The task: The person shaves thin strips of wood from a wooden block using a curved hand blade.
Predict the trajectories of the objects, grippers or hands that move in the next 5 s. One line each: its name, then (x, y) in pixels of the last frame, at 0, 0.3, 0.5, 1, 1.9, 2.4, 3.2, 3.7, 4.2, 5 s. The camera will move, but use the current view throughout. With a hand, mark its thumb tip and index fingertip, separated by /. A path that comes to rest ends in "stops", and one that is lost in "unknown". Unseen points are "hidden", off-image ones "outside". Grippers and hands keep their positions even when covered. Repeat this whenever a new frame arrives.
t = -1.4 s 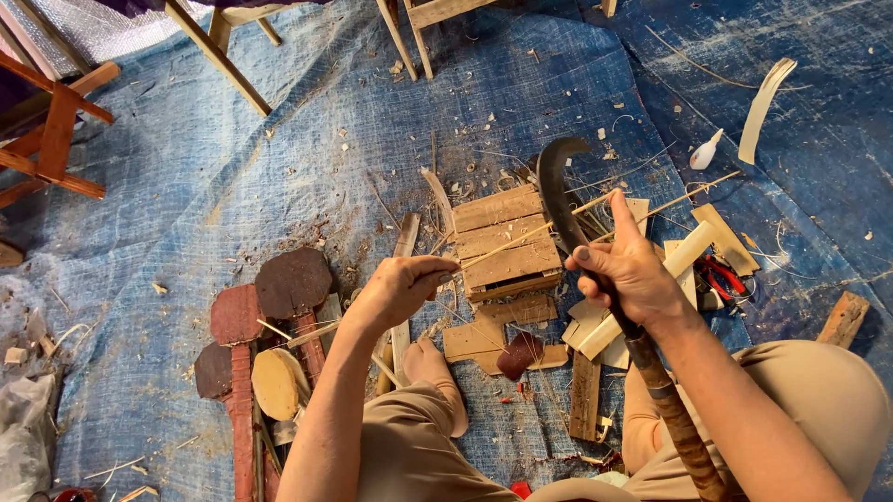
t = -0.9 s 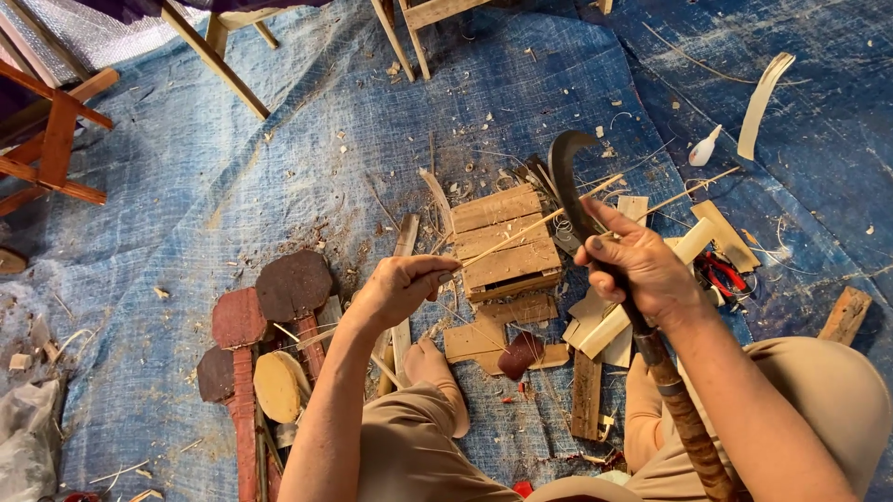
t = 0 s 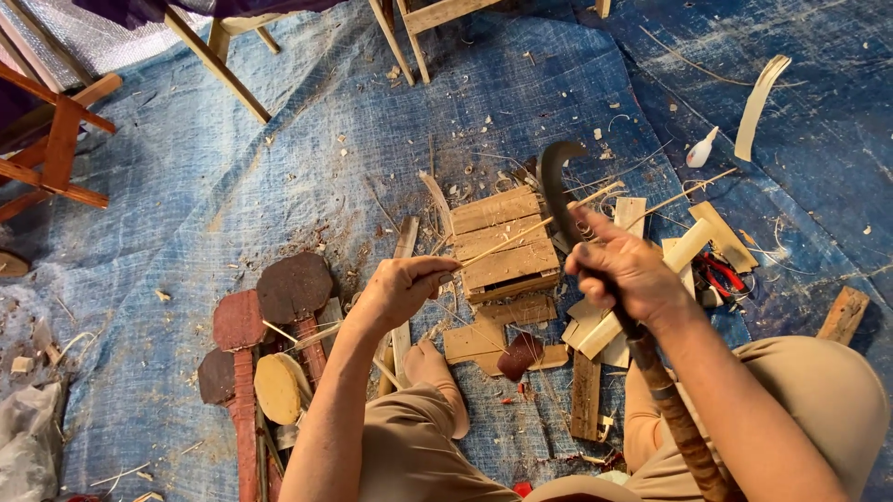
curved billhook with wooden handle: (629, 328) (687, 308) (683, 303) (612, 322) (702, 282) (689, 298) (683, 303) (664, 310) (724, 279) (668, 307)
thin bamboo stick: (527, 231) (530, 232) (514, 201) (577, 157) (581, 184) (572, 188) (569, 187) (574, 175) (549, 191) (580, 181)
left hand: (443, 277)/(455, 266) (428, 281)/(442, 277) (438, 260)/(449, 259) (494, 229)/(502, 225) (483, 249)/(494, 245) (474, 248)/(485, 239) (494, 247)/(499, 235) (493, 243)/(499, 232) (470, 247)/(477, 239) (491, 240)/(501, 236)
right hand: (586, 242)/(579, 204) (649, 211)/(635, 173) (656, 213)/(634, 178) (560, 232)/(552, 226) (631, 176)/(605, 143) (614, 196)/(601, 162) (609, 195)/(597, 162) (594, 217)/(581, 178) (671, 161)/(660, 127) (595, 218)/(580, 180)

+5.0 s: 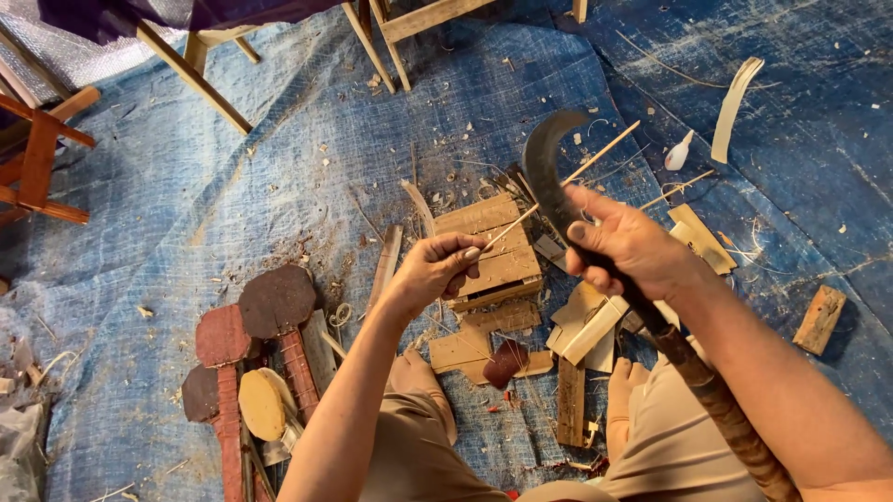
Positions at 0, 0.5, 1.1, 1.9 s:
curved billhook with wooden handle: (647, 312) (694, 288) (622, 339) (674, 307)
thin bamboo stick: (558, 188) (527, 211) (567, 183) (542, 202)
left hand: (473, 250)/(483, 244) (440, 257)/(453, 255) (483, 248)/(493, 248) (456, 258)/(468, 251)
right hand: (573, 226)/(558, 188) (632, 173)/(624, 134) (541, 271)/(521, 231) (603, 204)/(587, 169)

